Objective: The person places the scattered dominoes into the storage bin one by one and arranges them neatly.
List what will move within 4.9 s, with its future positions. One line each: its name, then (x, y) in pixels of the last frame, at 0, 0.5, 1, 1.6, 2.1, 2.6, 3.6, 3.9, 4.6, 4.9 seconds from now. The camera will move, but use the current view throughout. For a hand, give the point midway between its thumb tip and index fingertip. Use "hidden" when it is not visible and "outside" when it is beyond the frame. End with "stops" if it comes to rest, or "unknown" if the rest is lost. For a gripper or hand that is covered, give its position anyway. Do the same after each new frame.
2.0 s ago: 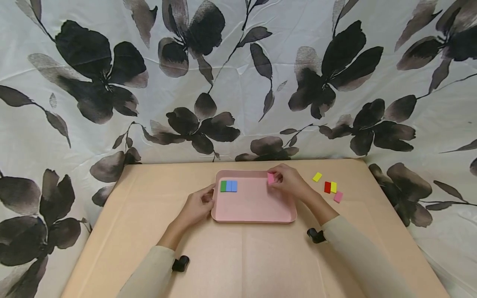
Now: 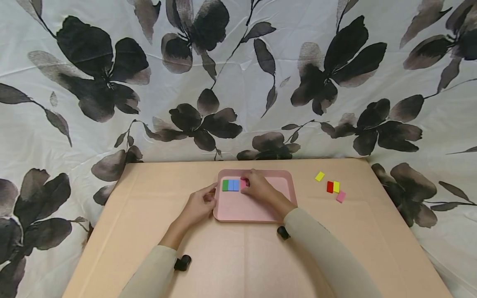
right hand: (239, 187) (239, 187) (238, 188) (238, 188) (239, 188) (239, 188) (287, 175) (307, 177) (341, 188) (341, 196)

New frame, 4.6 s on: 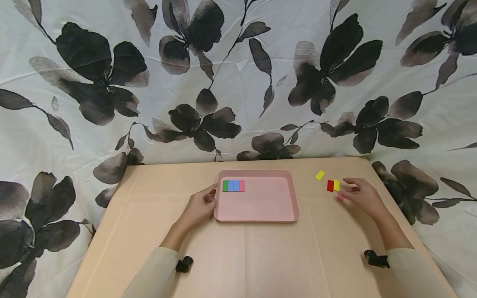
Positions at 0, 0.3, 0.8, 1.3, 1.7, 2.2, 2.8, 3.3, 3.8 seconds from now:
pink domino: (341, 197) (341, 194) (342, 195) (342, 194) (343, 195) (334, 189) (306, 182) (282, 177) (264, 179)
right hand: (341, 187) (342, 195) (341, 196) (342, 197) (342, 197) (333, 191) (304, 184) (279, 180) (260, 180)

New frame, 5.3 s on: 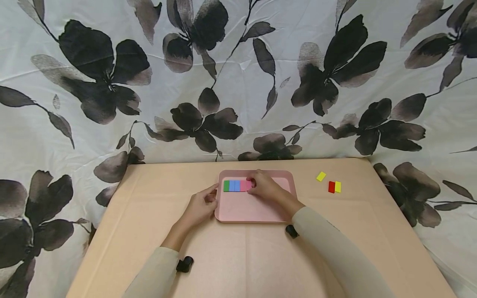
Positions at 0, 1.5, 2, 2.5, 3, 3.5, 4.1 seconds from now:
right hand: (246, 188) (246, 185) (247, 187) (262, 184) (298, 182) (318, 180) (320, 171)

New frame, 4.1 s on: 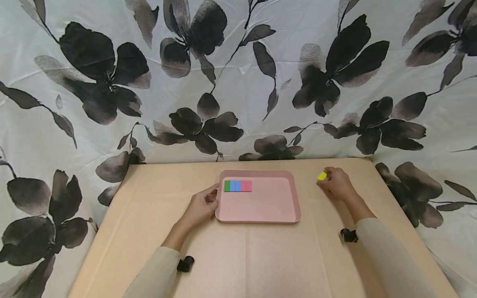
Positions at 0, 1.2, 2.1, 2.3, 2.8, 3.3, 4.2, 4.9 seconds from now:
yellow domino: (322, 175) (321, 180) (294, 178) (283, 179) (263, 180) (258, 185) stops
right hand: (322, 176) (320, 182) (292, 179) (281, 181) (260, 182) (256, 188) (252, 189) (251, 189)

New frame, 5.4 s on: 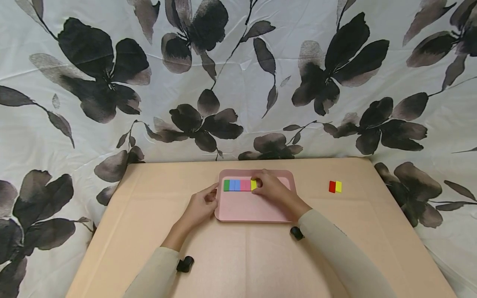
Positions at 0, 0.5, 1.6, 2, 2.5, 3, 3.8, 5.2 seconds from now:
yellow domino: (338, 186) (338, 186) (338, 186) (338, 186) (340, 189) (341, 191) (341, 192) (310, 169)
right hand: (251, 188) (251, 187) (267, 180) (297, 169) (330, 176) (340, 190) (341, 194) (311, 175)

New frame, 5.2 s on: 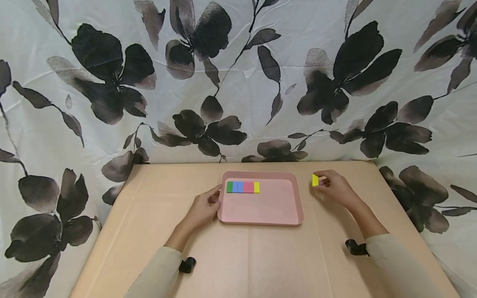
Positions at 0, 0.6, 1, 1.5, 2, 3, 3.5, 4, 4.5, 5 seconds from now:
yellow domino: (315, 180) (293, 181) (274, 193) (262, 197) (261, 196) (263, 186) (262, 191) stops
left hand: (219, 194) (219, 196) (214, 203) (213, 204) (214, 202) (220, 194) (217, 198) stops
right hand: (315, 182) (291, 182) (272, 194) (261, 200) (259, 199) (261, 189) (260, 193) (260, 195) (263, 196) (282, 192)

